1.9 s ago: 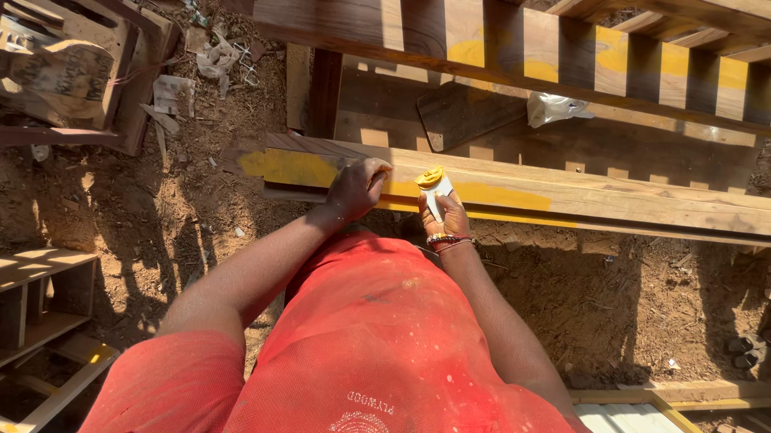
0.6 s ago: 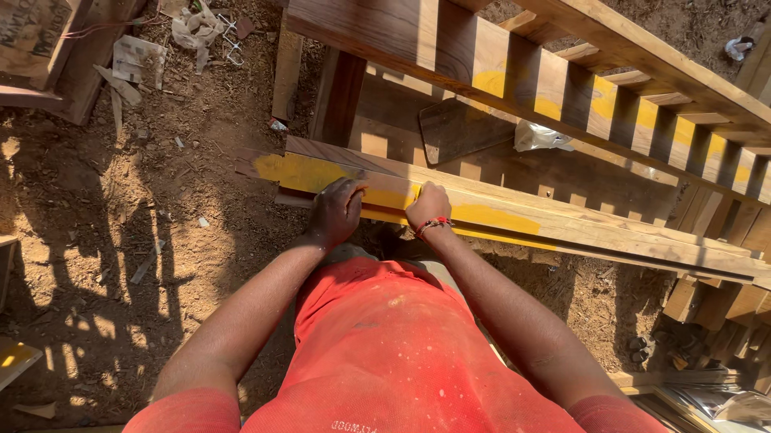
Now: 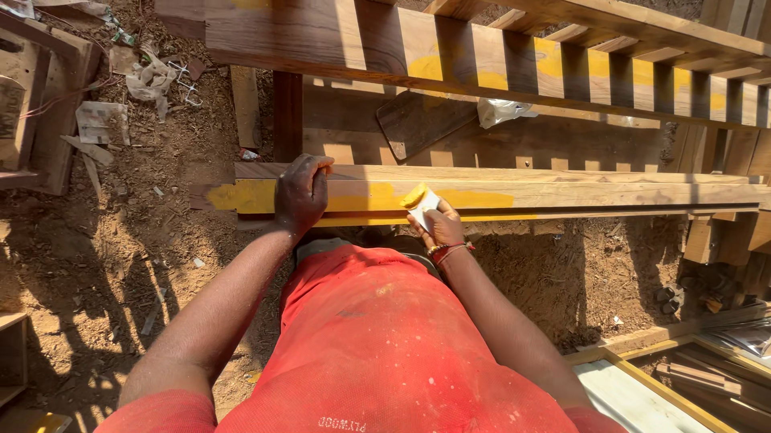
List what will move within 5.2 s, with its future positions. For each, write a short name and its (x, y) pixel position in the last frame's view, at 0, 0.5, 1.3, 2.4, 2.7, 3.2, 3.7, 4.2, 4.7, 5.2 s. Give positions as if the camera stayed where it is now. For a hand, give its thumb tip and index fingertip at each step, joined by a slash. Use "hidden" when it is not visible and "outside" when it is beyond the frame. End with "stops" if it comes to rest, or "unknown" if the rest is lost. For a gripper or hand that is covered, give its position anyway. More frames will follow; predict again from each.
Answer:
small white putty scraper with yellow filler: (422, 203) (419, 195) (417, 197) (440, 184) (437, 180) (441, 180) (462, 188) (466, 194) (466, 192) (499, 187)
left hand: (321, 169)/(329, 161) (355, 183)/(364, 175) (343, 189)/(352, 179) (354, 182)/(360, 175) (373, 190)/(380, 181) (401, 195)/(405, 190) (415, 199)/(419, 193) (412, 193)/(419, 188) (427, 191)/(431, 187) (459, 191)/(464, 188)
right hand: (423, 211)/(421, 194) (422, 200)/(427, 182) (424, 202)/(422, 197) (448, 203)/(444, 179) (442, 207)/(437, 183) (450, 199)/(442, 184) (461, 212)/(466, 187) (478, 203)/(473, 187) (475, 208)/(471, 190) (501, 207)/(500, 187)

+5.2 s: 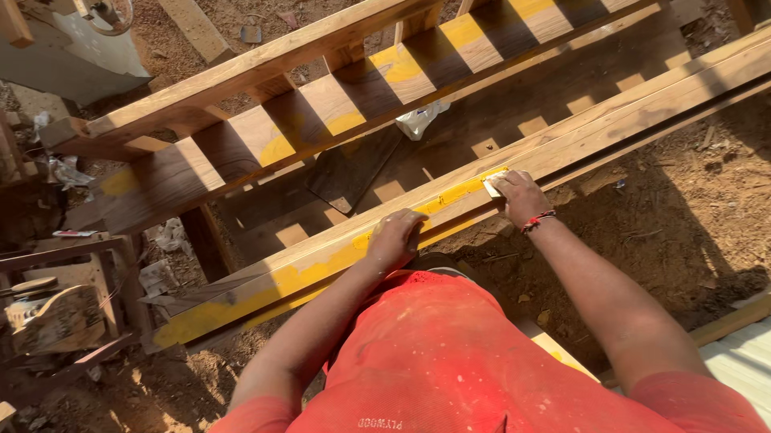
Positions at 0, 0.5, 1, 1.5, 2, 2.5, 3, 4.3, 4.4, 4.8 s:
small white putty scraper with yellow filler: (493, 185) (518, 177) (532, 182) (556, 147) (514, 174) (491, 187) (458, 209) (439, 240) (414, 242) (434, 215)
left hand: (420, 227)/(425, 221) (418, 239)/(424, 232) (411, 235)/(415, 231) (401, 232)/(405, 225) (358, 242)/(361, 233) (356, 250)/(359, 243) (353, 252)/(360, 245) (347, 249)/(351, 242) (352, 250)/(354, 243) (352, 262)/(355, 254)
right hand: (508, 204)/(494, 184) (529, 185)/(516, 172) (553, 200)/(538, 184) (560, 151)/(573, 145) (519, 183)/(524, 175) (496, 196)/(496, 185) (462, 218)/(461, 206) (455, 250)/(437, 231) (428, 250)/(410, 235) (454, 233)/(436, 212)

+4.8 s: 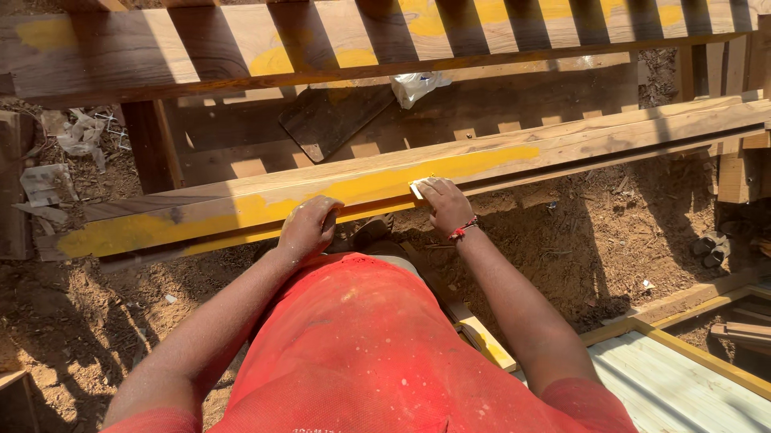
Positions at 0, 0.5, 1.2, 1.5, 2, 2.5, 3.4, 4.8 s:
small white putty scraper with yellow filler: (418, 188) (413, 195) (444, 178) (455, 169) (476, 177) (510, 170) (559, 156) (548, 159)
left hand: (335, 213)/(339, 205) (352, 206)/(358, 199) (405, 199)/(409, 193) (401, 196)/(404, 190) (405, 195)/(410, 192) (466, 186)/(471, 180) (518, 201)/(523, 193) (436, 183)/(437, 176)
right hand: (432, 210)/(421, 185) (428, 201)/(419, 198) (450, 192)/(446, 182) (467, 185)/(457, 171) (483, 195)/(480, 178) (521, 183)/(509, 174) (572, 167)/(561, 152) (552, 169)/(555, 165)

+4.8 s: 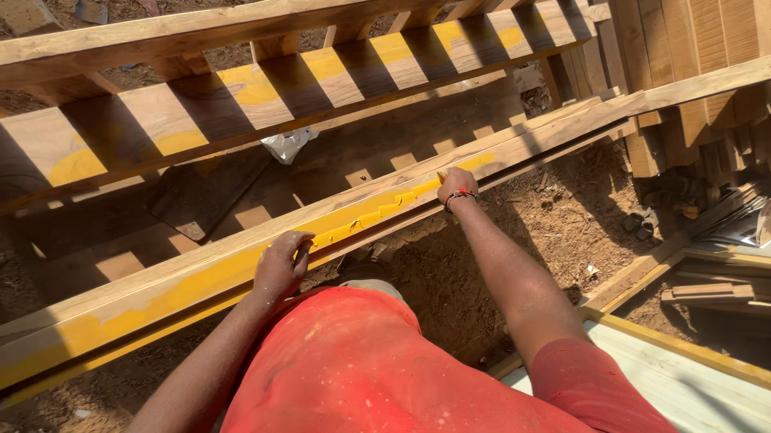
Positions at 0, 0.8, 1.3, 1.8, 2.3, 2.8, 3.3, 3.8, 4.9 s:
small white putty scraper with yellow filler: (442, 178) (374, 204) (327, 233) (291, 266) (391, 235) (379, 220) (312, 238) (312, 232) (450, 245)
left hand: (309, 245)/(311, 236) (271, 246)/(274, 235) (260, 244)/(262, 233) (230, 261)/(228, 247) (315, 269)/(290, 229) (347, 264)/(339, 237) (249, 273)/(251, 264) (247, 270)/(249, 259) (321, 237)/(300, 204)
right hand: (448, 187)/(451, 182) (382, 214)/(381, 209) (336, 243)/(334, 238) (297, 264)/(292, 261) (396, 247)/(390, 230) (383, 229)/(376, 211) (330, 244)/(316, 233) (322, 239)/(318, 234) (457, 253)/(451, 238)

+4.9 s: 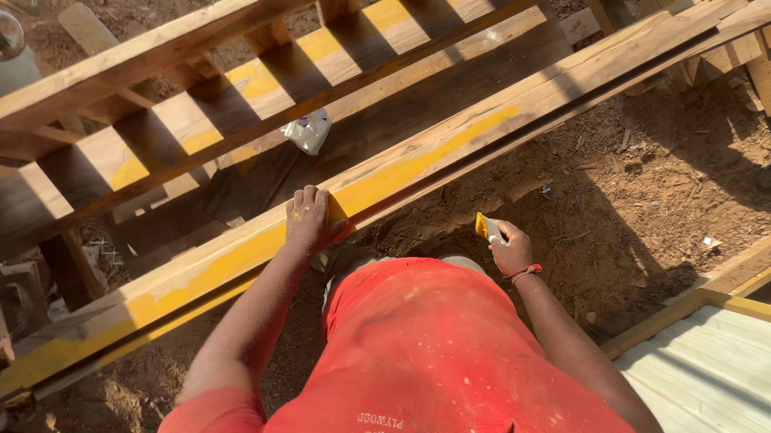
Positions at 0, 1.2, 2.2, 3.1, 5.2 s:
small white putty scraper with yellow filler: (488, 229) (650, 250) hidden (597, 73) (461, 114)
left hand: (347, 224)/(326, 195) (578, 105)/(591, 80) (541, 119)/(521, 94) (546, 154)/(521, 126) (405, 208)/(398, 210)
right hand: (495, 236)/(489, 221) (653, 254)/(655, 246) unknown

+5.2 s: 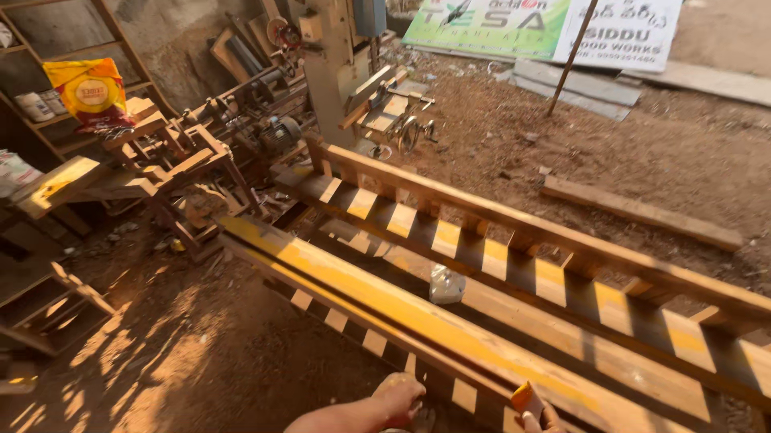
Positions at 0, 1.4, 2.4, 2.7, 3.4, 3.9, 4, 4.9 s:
small white putty scraper with yellow filler: (526, 401) (438, 390) (475, 423) outside outside outside outside outside
left hand: (418, 404)/(413, 398) (392, 371)/(398, 366) (428, 409)/(434, 405) (429, 416)/(435, 411) (433, 413)/(438, 408) (445, 417)/(449, 410) (446, 420)/(451, 412) (437, 427)/(440, 418)
right hand: (559, 422)/(559, 403) (439, 413)/(439, 390) outside/(479, 424) outside outside outside outside outside

